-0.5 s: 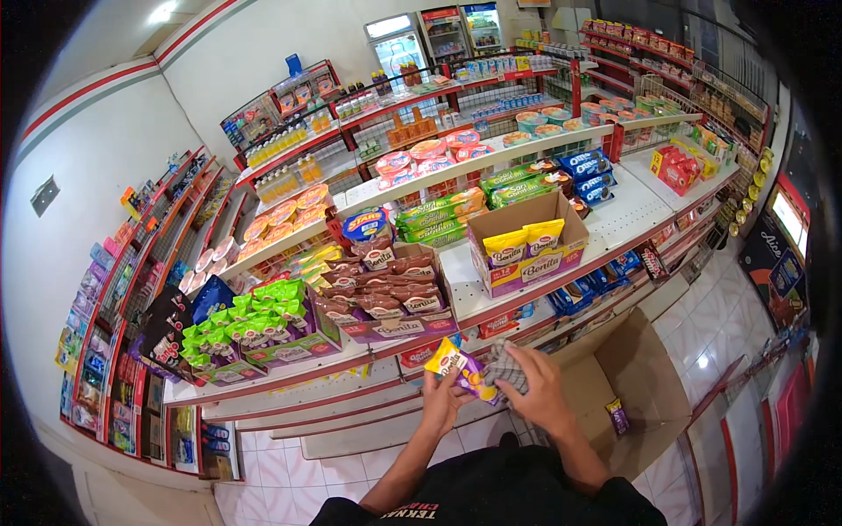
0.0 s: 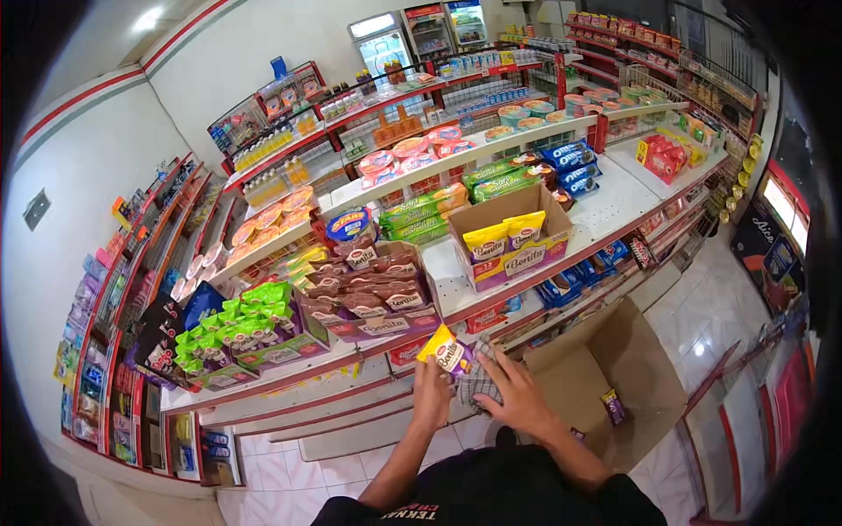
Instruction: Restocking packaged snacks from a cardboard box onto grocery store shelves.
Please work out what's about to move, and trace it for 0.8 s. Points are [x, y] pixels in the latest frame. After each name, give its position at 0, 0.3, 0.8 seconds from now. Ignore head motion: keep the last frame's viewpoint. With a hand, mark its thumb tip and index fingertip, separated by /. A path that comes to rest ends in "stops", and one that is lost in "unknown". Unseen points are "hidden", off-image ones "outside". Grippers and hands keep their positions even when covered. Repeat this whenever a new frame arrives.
yellow and purple Bonita snack packet: [447, 352] [458, 355] [550, 309]
grey checkered cloth: [479, 383] [506, 383] [587, 332]
left hand: [426, 356]/[436, 346] [436, 353]/[442, 343] [539, 319]/[533, 294]
right hand: [479, 397]/[481, 355] [503, 392]/[505, 353] [578, 330]/[585, 298]

